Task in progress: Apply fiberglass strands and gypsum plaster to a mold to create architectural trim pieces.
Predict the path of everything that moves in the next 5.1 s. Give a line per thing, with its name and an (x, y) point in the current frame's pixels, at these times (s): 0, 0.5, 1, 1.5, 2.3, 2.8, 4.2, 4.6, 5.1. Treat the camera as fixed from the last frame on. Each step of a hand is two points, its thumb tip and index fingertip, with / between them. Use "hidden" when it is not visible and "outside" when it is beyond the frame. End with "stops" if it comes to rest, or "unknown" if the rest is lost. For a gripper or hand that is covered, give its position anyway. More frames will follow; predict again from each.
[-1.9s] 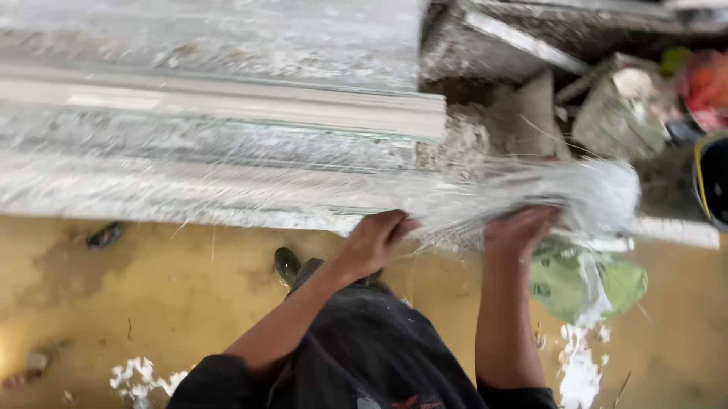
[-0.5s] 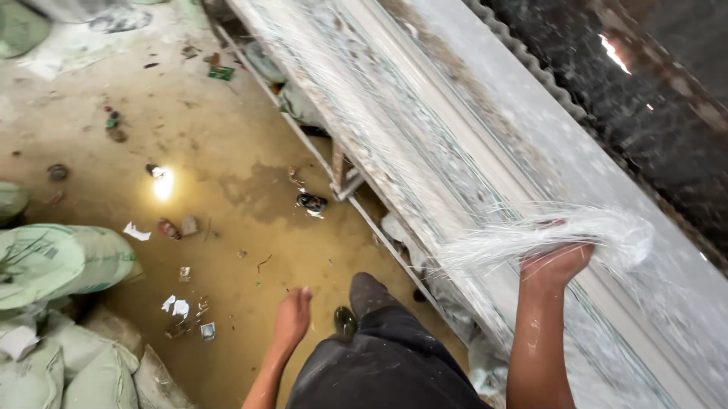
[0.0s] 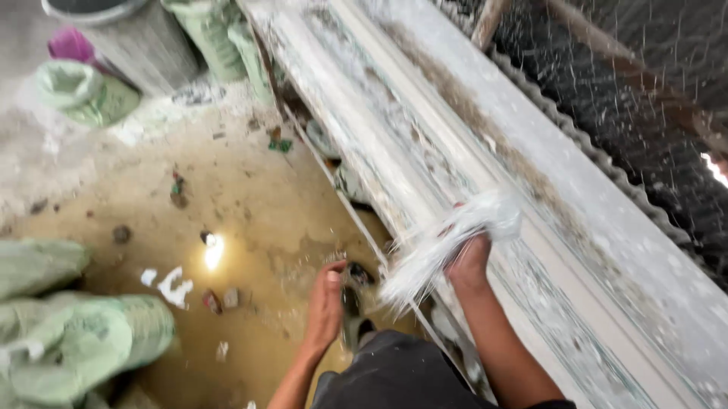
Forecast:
bundle of white fiberglass strands: (461, 233) (435, 145) (387, 32) (487, 49) (470, 73) (426, 9) (439, 40) (505, 35) (509, 90)
left hand: (333, 275)/(342, 265) (365, 179)/(371, 185) (307, 29)/(312, 33) outside outside outside outside (365, 5)/(367, 9) (416, 63)/(422, 68)
right hand: (479, 217)/(466, 210) (447, 128)/(433, 125) (412, 52)/(405, 48) (497, 45)/(510, 43) (482, 69)/(498, 62) outside (450, 33)/(466, 28) (533, 28)/(531, 14) (527, 76)/(542, 76)

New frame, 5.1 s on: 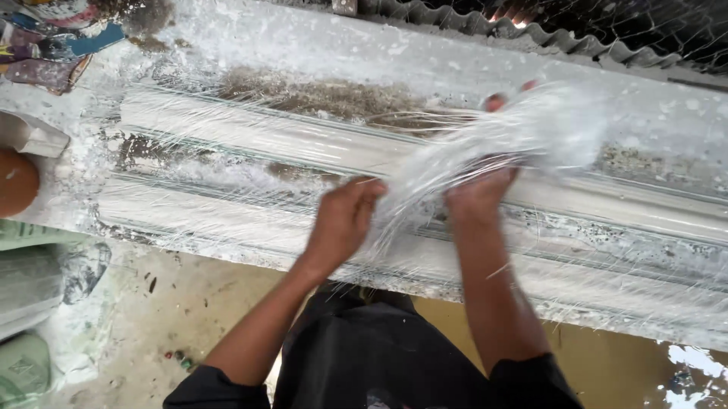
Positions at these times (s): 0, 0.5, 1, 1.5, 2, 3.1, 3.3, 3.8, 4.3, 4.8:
bundle of white fiberglass strands: (506, 139) (555, 161) (695, 181) outside outside outside outside outside outside outside
left hand: (376, 196)/(385, 193) (322, 140)/(309, 119) (320, 153)/(307, 139) (382, 162)/(379, 161) (491, 201)/(505, 199) (631, 235)/(625, 216) (579, 205)/(573, 206) (657, 256)/(673, 249) outside outside/(711, 195)
right hand: (530, 120)/(529, 88) (596, 168)/(565, 128) outside outside outside outside outside outside outside outside

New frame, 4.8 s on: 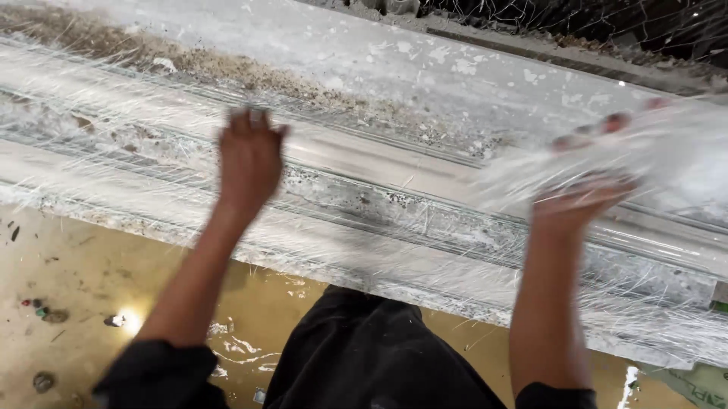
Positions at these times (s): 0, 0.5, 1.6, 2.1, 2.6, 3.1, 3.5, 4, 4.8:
bundle of white fiberglass strands: (614, 153) (672, 169) outside outside (720, 236) outside outside outside outside
left hand: (276, 123)/(259, 106) (318, 145)/(319, 149) (417, 179)/(418, 176) (547, 223)/(554, 222) (622, 271)/(625, 253) (626, 260)/(628, 233) (550, 211)/(528, 203) (689, 243)/(684, 242) (672, 235)/(643, 218)
right hand: (659, 177)/(654, 108) outside/(723, 143) (638, 219)/(617, 196) (694, 230)/(668, 205) (679, 245)/(659, 220) outside/(715, 237) outside outside outside

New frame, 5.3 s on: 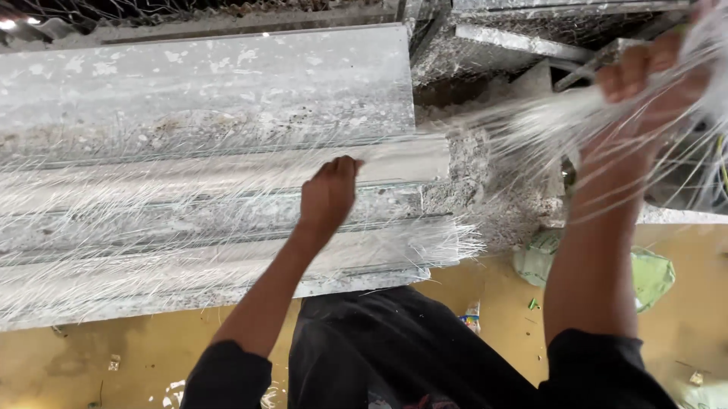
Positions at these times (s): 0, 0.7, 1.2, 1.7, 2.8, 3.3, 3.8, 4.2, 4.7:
bundle of white fiberglass strands: (643, 100) (692, 121) (696, 146) outside (487, 109) (167, 148) outside (16, 118) outside
left hand: (352, 165)/(348, 171) (371, 173)/(368, 173) (438, 164)/(437, 165) (392, 158)/(380, 160) (132, 161)/(127, 162) outside outside outside outside
right hand: (714, 44)/(660, 75) outside/(696, 103) (660, 141)/(607, 141) outside (512, 70)/(486, 73) (183, 109)/(158, 81) outside (19, 78)/(19, 80) outside

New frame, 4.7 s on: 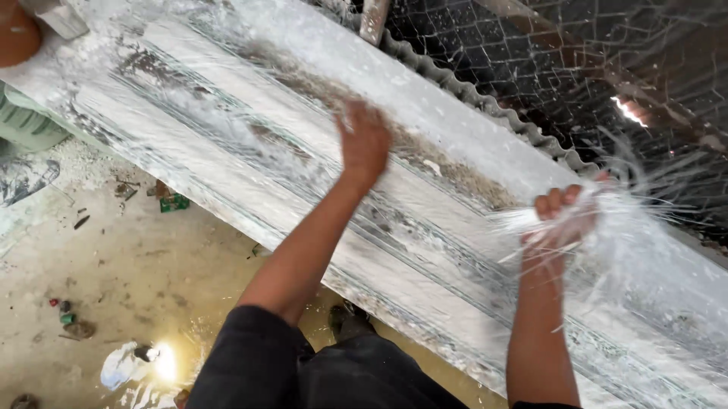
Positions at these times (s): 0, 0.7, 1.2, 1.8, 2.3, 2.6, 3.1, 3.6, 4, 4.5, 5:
bundle of white fiberglass strands: (586, 214) (554, 205) (395, 145) (392, 136) (101, 28) outside outside outside outside outside hidden
left hand: (381, 136)/(371, 112) (253, 74)/(251, 76) (240, 84)/(259, 93) (135, 58)/(144, 41) outside outside outside outside outside outside outside
right hand: (600, 201)/(601, 169) (545, 153)/(511, 171) (325, 53)/(350, 43) (303, 58)/(323, 37) outside outside outside outside outside outside outside

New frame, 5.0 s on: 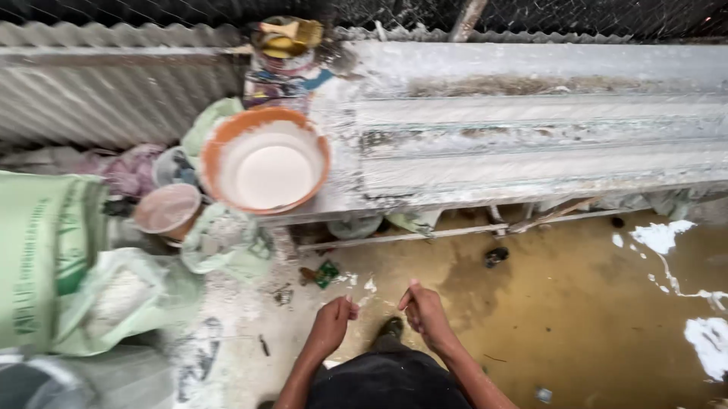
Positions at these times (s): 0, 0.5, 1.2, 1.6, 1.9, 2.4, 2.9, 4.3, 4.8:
small white plastic scoop: (309, 131) (309, 131) (309, 131) (316, 119) (352, 80) (383, 90) (338, 96) (289, 166) (333, 77)
left hand: (347, 294)/(353, 306) (382, 199)/(379, 195) (301, 155)/(304, 173) (316, 148)/(305, 157) (334, 117)/(322, 125) (350, 123)/(334, 126) (314, 127)/(291, 129) (267, 183)/(265, 183) (302, 106)/(291, 102)
right hand: (415, 281)/(403, 306) (503, 219)/(494, 211) (470, 133)/(460, 131) (468, 127)/(458, 126) (479, 131)/(469, 131) (478, 131)/(467, 132) (454, 132)/(444, 133) (446, 136)/(436, 135) (486, 127)/(476, 125)

